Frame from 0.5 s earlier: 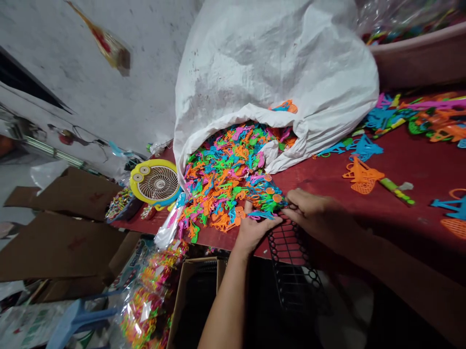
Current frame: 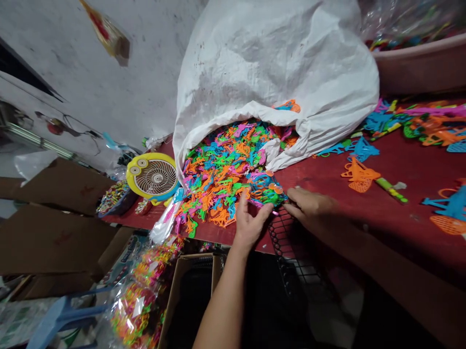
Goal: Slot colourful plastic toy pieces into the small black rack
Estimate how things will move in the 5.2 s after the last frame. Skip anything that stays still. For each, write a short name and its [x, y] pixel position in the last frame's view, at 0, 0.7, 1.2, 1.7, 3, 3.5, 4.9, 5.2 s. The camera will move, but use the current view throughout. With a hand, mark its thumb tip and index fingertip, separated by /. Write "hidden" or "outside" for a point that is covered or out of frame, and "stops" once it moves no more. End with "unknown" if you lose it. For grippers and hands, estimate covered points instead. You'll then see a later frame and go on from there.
small black plastic rack: [290, 247] [287, 234] [284, 224] [285, 228] [294, 230] [292, 223] [317, 202] [313, 210]
orange plastic toy with green stick: [368, 178] [368, 178] [368, 178] [368, 178] [368, 178] [368, 178] hidden [333, 199]
left hand: [271, 204]/[254, 186] [272, 205]/[262, 190] [271, 211]/[257, 193] [262, 206]/[261, 207] [267, 204]/[264, 207] [267, 207]/[260, 203] [296, 228]/[268, 203] [296, 228]/[271, 203]
right hand: [287, 202]/[290, 205] [275, 208]/[279, 188] [277, 208]/[279, 191] [274, 208]/[273, 192] [282, 205]/[278, 191] [295, 204]/[288, 190] unknown

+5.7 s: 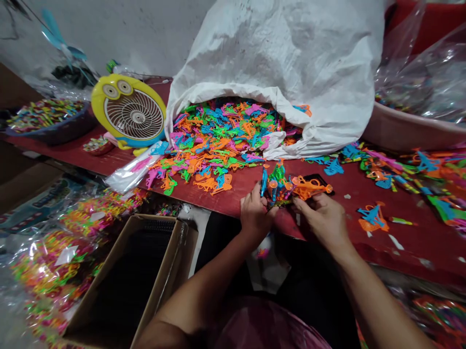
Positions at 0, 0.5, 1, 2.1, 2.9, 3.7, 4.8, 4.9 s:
small black plastic rack: [293, 194] [299, 190] [298, 192] [310, 190] [303, 192] [305, 202] [276, 195] [275, 198]
orange plastic toy with green stick: [307, 189] [302, 190] [303, 187] hidden [283, 186] [276, 181] [272, 177] [272, 177]
orange and blue plastic stick toy: hidden hidden hidden hidden hidden [391, 175] [327, 189] [320, 191]
left hand: [276, 207]/[262, 183] [276, 207]/[261, 182] [275, 207]/[261, 182] [309, 189]/[308, 180] [282, 202]/[263, 179] [274, 191]/[264, 164] [266, 186]/[271, 181] [266, 186]/[271, 182]
right hand: [294, 199]/[293, 196] [290, 201]/[299, 216] [291, 200]/[294, 210] [284, 203]/[282, 206] [319, 203]/[309, 199] [390, 194]/[394, 192] unknown

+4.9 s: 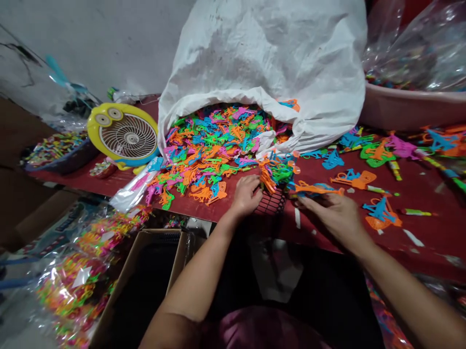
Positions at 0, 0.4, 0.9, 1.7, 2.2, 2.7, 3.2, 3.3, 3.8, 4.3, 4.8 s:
small black plastic rack: [272, 201] [269, 214] [266, 215] [265, 216] [268, 212] [268, 215] stops
orange and blue plastic stick toy: [315, 190] [300, 190] [303, 190] [296, 192] [300, 188] [291, 189] [295, 184] [294, 186] [292, 185] [296, 182] [298, 182]
left hand: [261, 190]/[266, 185] [261, 191]/[267, 188] [261, 190]/[266, 189] [260, 191]/[267, 189] [261, 191]/[267, 188] [261, 191]/[266, 191] [261, 192]/[267, 184] [261, 193]/[267, 180] [267, 189]/[263, 168] [269, 188]/[267, 170] [269, 187]/[268, 170]
right hand: [299, 197]/[298, 197] [291, 201]/[301, 213] [291, 202]/[303, 218] [287, 201]/[302, 218] [288, 199]/[298, 215] [288, 198]/[295, 206] [290, 195]/[298, 206] [290, 196]/[297, 206] [293, 194]/[299, 200] [296, 190]/[308, 202] [299, 191]/[299, 191]

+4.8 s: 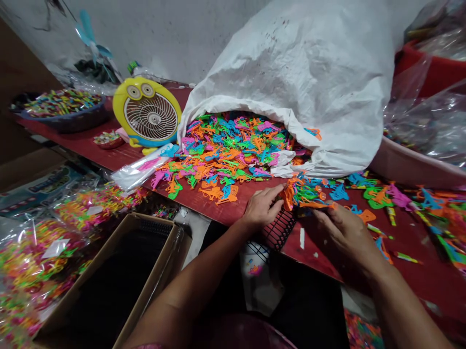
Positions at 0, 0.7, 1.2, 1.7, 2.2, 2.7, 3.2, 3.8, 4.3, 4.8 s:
small black plastic rack: [277, 229] [275, 228] [275, 231] [283, 238] [282, 241] [283, 240] [284, 243] [282, 241] stops
orange and blue plastic stick toy: [315, 205] [316, 211] [316, 215] [320, 218] [316, 219] [317, 217] [313, 214] [308, 214] stops
left hand: [282, 202]/[285, 186] [283, 202]/[284, 189] [282, 203]/[284, 188] [281, 213]/[283, 198] [280, 214]/[280, 206] [281, 214]/[280, 207] [281, 215]/[279, 208] [281, 212]/[279, 205] [287, 211]/[282, 198] [296, 215]/[284, 194]
right hand: [315, 214]/[312, 214] [321, 217]/[316, 218] [319, 220]/[309, 217] [311, 221]/[310, 222] [307, 223]/[304, 221] [307, 221]/[315, 235] [305, 217]/[309, 223] [303, 218]/[306, 223] stops

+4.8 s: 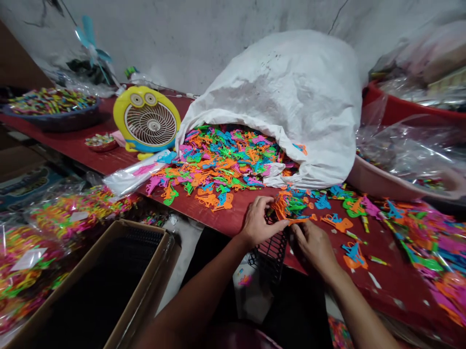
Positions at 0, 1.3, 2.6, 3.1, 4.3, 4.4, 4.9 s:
small black plastic rack: [272, 244] [270, 237] [264, 232] [269, 228] [270, 229] [270, 229] [288, 238]
orange and blue plastic stick toy: [296, 221] [290, 208] [283, 205] hidden [270, 196] [270, 196] [284, 208]
left hand: [287, 222]/[276, 202] [299, 215]/[292, 217] [290, 212]/[284, 213] [293, 211]/[285, 212] [265, 204]/[263, 195] [260, 211]/[261, 201] [269, 221]/[271, 220]
right hand: [294, 225]/[294, 228] [288, 222]/[287, 222] [291, 222]/[284, 218] [301, 222]/[297, 218] [294, 223]/[286, 216] [293, 223]/[286, 214] [298, 218]/[291, 213]

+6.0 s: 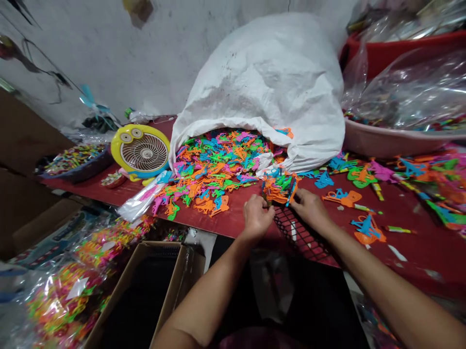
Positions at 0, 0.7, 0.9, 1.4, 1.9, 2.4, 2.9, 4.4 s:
small black plastic rack: [297, 229] [300, 218] [296, 206] [298, 208] [294, 207] [293, 207] [298, 207] [302, 206]
orange and blue butterfly stick toy: [346, 199] [346, 199] [346, 199] [363, 195] [313, 206] [303, 204] [295, 202] hidden
left hand: [271, 209]/[268, 211] [275, 209]/[257, 184] [275, 212]/[251, 192] [277, 218]/[252, 196] [276, 217]/[253, 197] [277, 217]/[255, 198] [276, 218]/[255, 197] [294, 198]/[293, 198]
right hand: [289, 201]/[287, 200] [382, 208]/[379, 208] [357, 207]/[356, 206] [346, 207]/[349, 206] [292, 216]/[291, 215] [289, 215]/[290, 219] [285, 213]/[296, 228] [283, 216]/[285, 219]

